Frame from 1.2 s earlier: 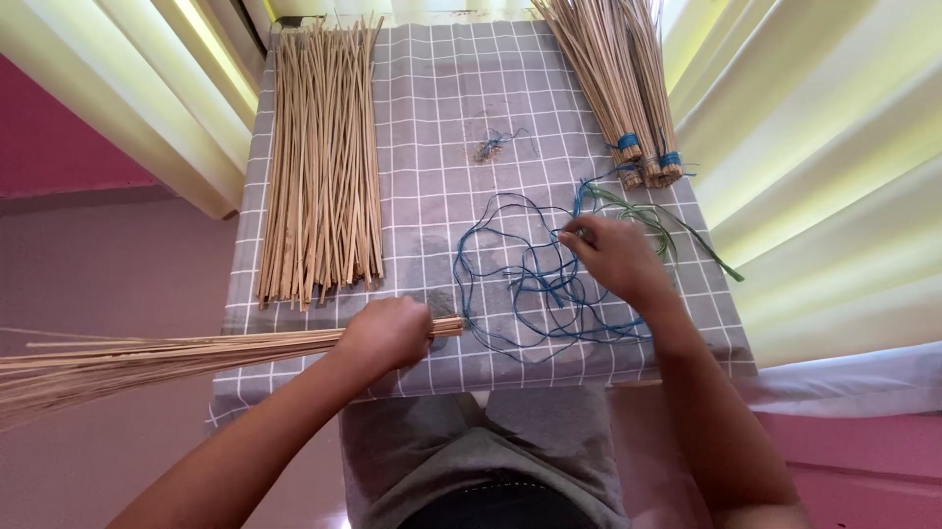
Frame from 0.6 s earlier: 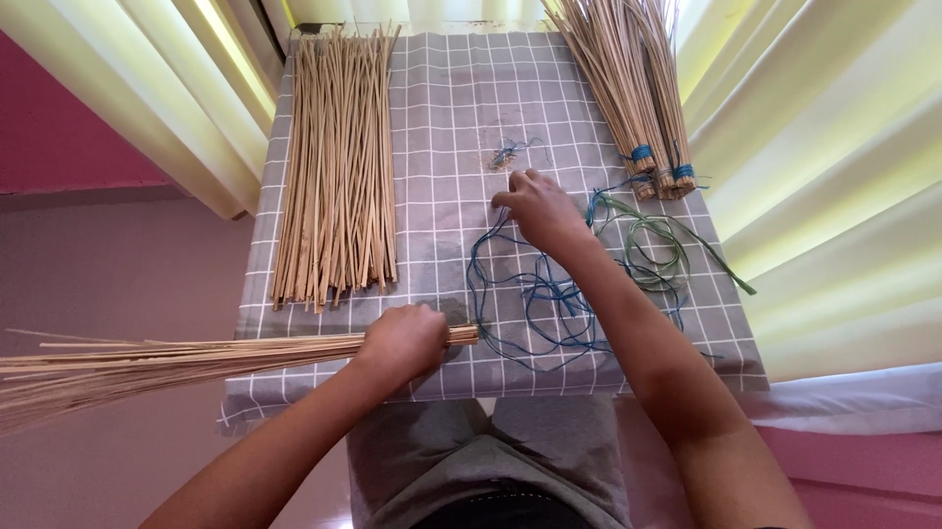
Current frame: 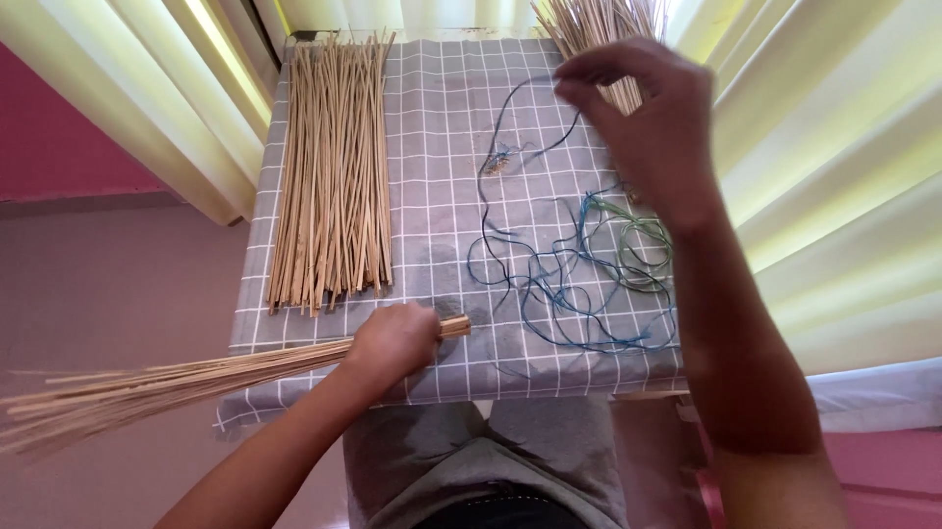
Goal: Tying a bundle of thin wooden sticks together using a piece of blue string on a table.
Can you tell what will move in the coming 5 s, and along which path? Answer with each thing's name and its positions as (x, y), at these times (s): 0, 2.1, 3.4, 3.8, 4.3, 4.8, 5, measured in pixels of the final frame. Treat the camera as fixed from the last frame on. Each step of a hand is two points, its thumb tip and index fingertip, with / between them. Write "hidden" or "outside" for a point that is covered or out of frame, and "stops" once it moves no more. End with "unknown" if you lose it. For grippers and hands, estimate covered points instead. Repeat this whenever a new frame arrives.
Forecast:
bundle of thin wooden sticks: (238, 372) (270, 315) (235, 303) (245, 315) (265, 322) (257, 333) (236, 351)
piece of blue string: (508, 100) (704, 89) (566, 202) (566, 231) (490, 264) (487, 279) (493, 287)
left hand: (426, 342)/(423, 356) (418, 236)/(417, 236) (413, 256)/(409, 255) (422, 274)/(416, 275) (448, 279)/(442, 284) (445, 289)/(430, 292) (435, 291)/(420, 287)
right hand: (554, 84)/(561, 69) (883, 24)/outside (649, 186)/(640, 191) (631, 211)/(630, 210) (489, 274)/(478, 259) (495, 284)/(493, 276) (505, 295)/(502, 290)

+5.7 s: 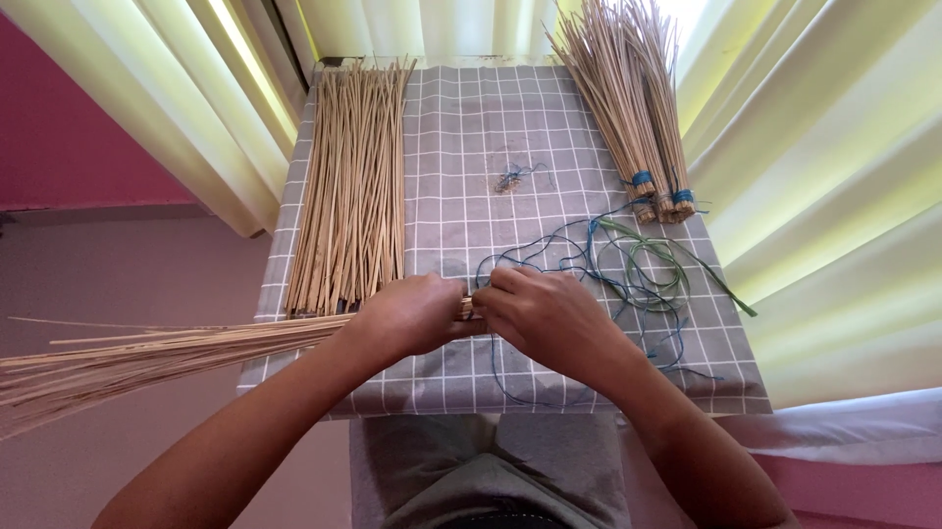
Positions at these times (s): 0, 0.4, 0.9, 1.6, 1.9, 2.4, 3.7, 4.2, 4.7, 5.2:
bundle of thin wooden sticks: (243, 342) (244, 340) (277, 351) (266, 316) (268, 318) (277, 338) (292, 316) (286, 326) stops
piece of blue string: (477, 306) (496, 307) (492, 294) (486, 307) (482, 309) (499, 301) (484, 286) (484, 293) (488, 308) (491, 310)
left hand: (485, 337)/(454, 319) (451, 326)/(440, 326) (483, 341)/(473, 339) (456, 279)/(449, 288) (460, 286)/(453, 294) (474, 317)/(473, 325) (457, 280)/(454, 291) (456, 289)/(452, 295) (457, 307)/(462, 312) (467, 312)/(463, 318)
right hand: (483, 312)/(483, 307) (512, 313)/(509, 309) (491, 275)/(487, 270) (500, 338)/(496, 328) (501, 345)/(496, 340) (504, 277)/(498, 275) (496, 312)/(498, 318) (495, 319)/(495, 321) (496, 323)/(492, 324) (503, 297)/(498, 302)

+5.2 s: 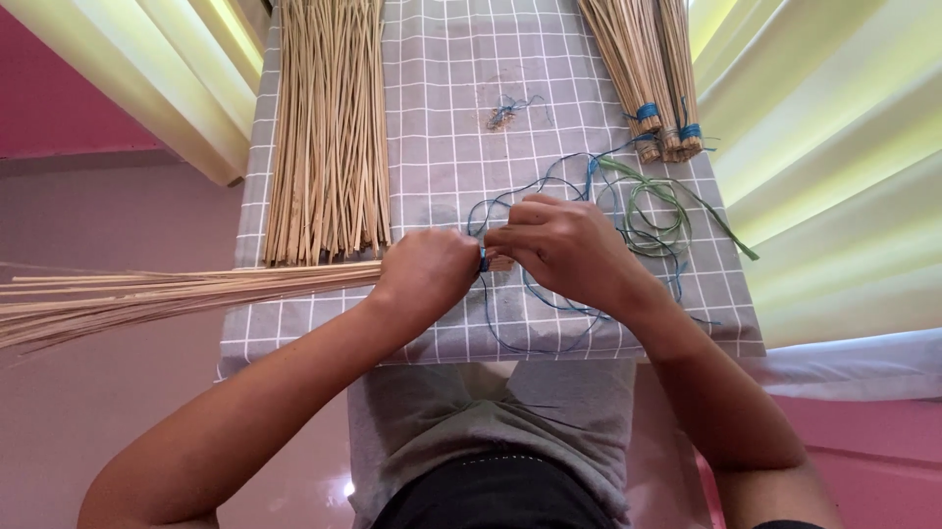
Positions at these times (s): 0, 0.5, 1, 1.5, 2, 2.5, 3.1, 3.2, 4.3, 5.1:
bundle of thin wooden sticks: (258, 287) (254, 292) (250, 297) (249, 298) (259, 301) (285, 277) (273, 260) (271, 272) (274, 255) (294, 280)
piece of blue string: (483, 259) (484, 266) (481, 265) (484, 271) (490, 268) (502, 242) (485, 226) (491, 240) (481, 199) (506, 246)
left hand: (457, 261)/(454, 268) (464, 269)/(457, 276) (465, 269)/(455, 278) (464, 271)/(457, 280) (468, 266)/(462, 281) (483, 243)/(478, 260) (466, 235)/(462, 243) (472, 248)/(467, 254) (462, 211)/(455, 225) (486, 250)/(479, 255)
right hand: (496, 244)/(491, 250) (490, 246)/(482, 245) (489, 247)/(482, 244) (487, 250)/(482, 248) (488, 243)/(484, 240) (498, 234)/(498, 227) (504, 242)/(502, 246) (505, 229)/(504, 233) (486, 229)/(488, 226) (502, 223)/(499, 217)

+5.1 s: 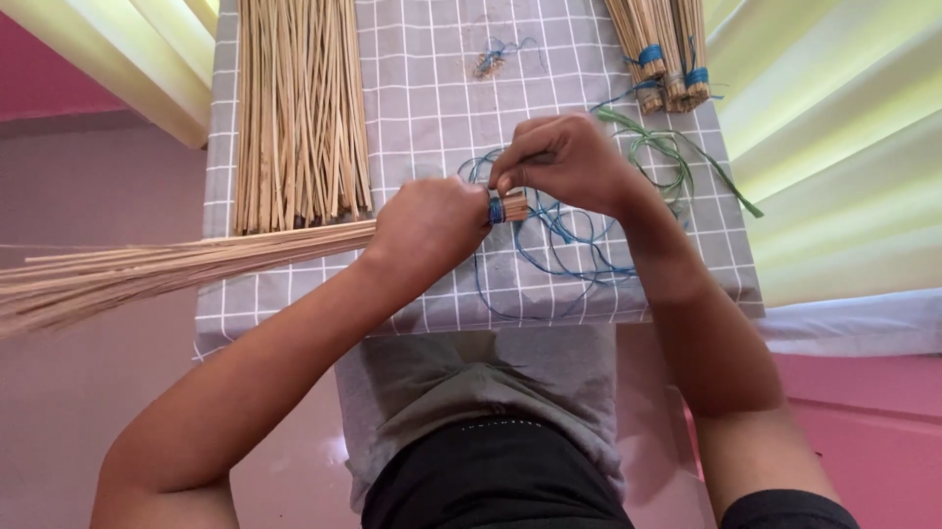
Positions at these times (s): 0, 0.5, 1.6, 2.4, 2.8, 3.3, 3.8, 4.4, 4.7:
bundle of thin wooden sticks: (265, 251) (271, 250) (252, 235) (252, 272) (246, 270) (252, 267) (207, 232) (238, 258) (243, 253)
piece of blue string: (496, 209) (498, 208) (474, 189) (485, 216) (489, 212) (494, 205) (449, 153) (499, 213) (477, 176)
left hand: (474, 213)/(467, 219) (480, 215)/(475, 221) (448, 197)/(446, 204) (469, 224)/(461, 226) (473, 221)/(461, 227) (478, 213)/(466, 221) (435, 173)/(425, 184) (475, 221)/(470, 228) (466, 196)/(451, 205)
right hand: (491, 184)/(488, 176) (494, 183)/(491, 186) (489, 178)/(485, 184) (477, 193)/(470, 191) (475, 179)/(474, 174) (485, 174)/(478, 170) (488, 209)/(486, 203) (495, 181)/(489, 177) (496, 186)/(490, 187)

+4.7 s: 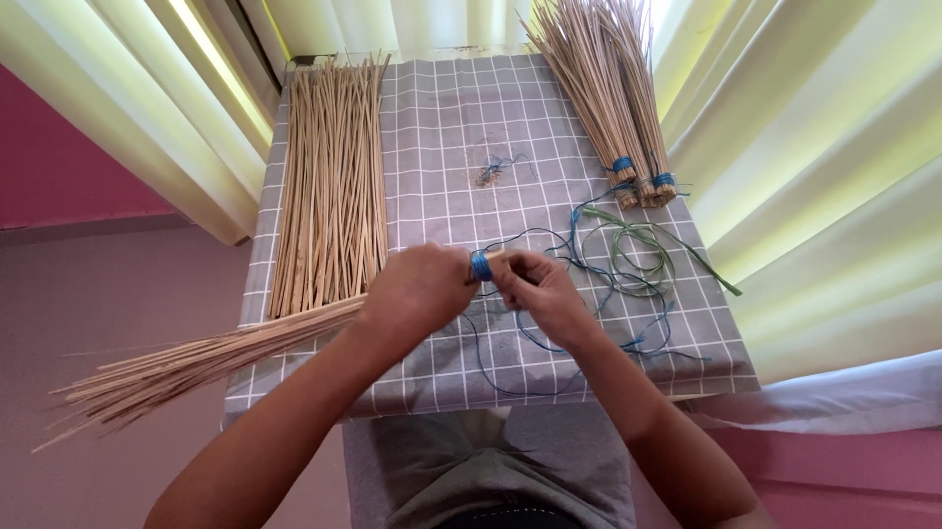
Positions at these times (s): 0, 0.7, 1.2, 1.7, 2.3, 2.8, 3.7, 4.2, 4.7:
bundle of thin wooden sticks: (280, 335) (250, 340) (273, 355) (235, 325) (264, 362) (272, 352) (296, 354) (281, 364) (245, 332)
piece of blue string: (480, 266) (477, 285) (502, 309) (450, 246) (500, 310) (500, 298) (494, 297) (518, 345) (466, 281)
left hand: (470, 283)/(457, 291) (451, 304)/(445, 316) (485, 315)/(474, 324) (438, 262)/(424, 271) (479, 318)/(468, 325) (480, 313)/(472, 319) (488, 326)/(472, 338) (494, 354)/(479, 360) (443, 295)/(435, 308)
right hand: (496, 274)/(491, 275) (496, 270)/(488, 273) (499, 267)/(485, 271) (492, 313)/(488, 303) (496, 267)/(488, 269) (504, 277)/(490, 282) (526, 287)/(514, 290) (520, 283)/(509, 290) (500, 348)/(494, 340)

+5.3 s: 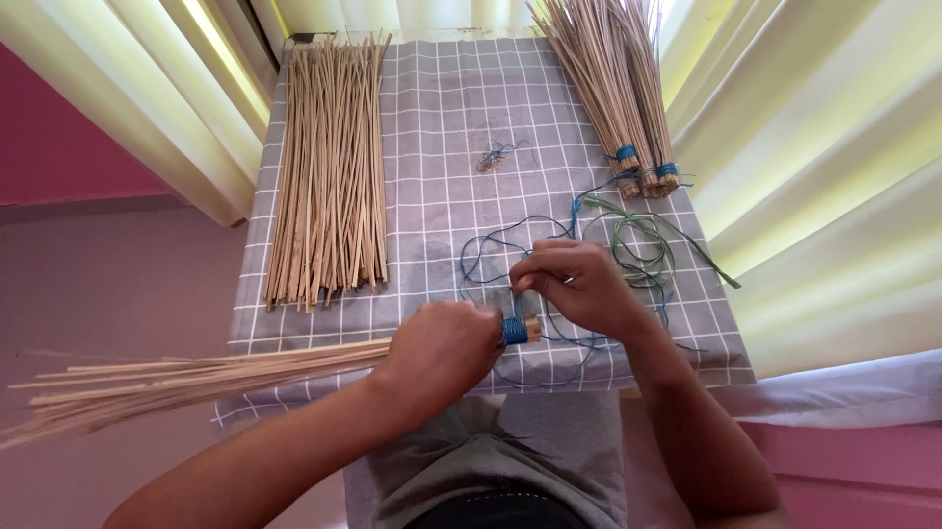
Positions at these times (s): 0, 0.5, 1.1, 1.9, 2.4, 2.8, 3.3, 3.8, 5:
bundle of thin wooden sticks: (272, 369) (278, 363) (263, 355) (260, 356) (273, 363) (275, 367) (282, 378) (377, 410) (433, 412)
piece of blue string: (514, 331) (510, 323) (472, 272) (499, 308) (515, 331) (515, 338) (509, 334) (503, 337) (489, 287)
left hand: (492, 337)/(474, 346) (488, 332)/(477, 341) (464, 294)/(447, 298) (468, 313)/(463, 319) (499, 341)/(480, 331) (526, 366)/(484, 337) (528, 360)/(484, 346) (535, 364)/(474, 381) (468, 263)/(457, 328)
right hand: (512, 277)/(504, 287) (511, 293)/(503, 305) (505, 326)/(498, 320) (517, 294)/(517, 312) (512, 281)/(507, 299) (509, 290)/(503, 304) (504, 293)/(496, 308) (502, 304)/(490, 317) (539, 282)/(523, 301)

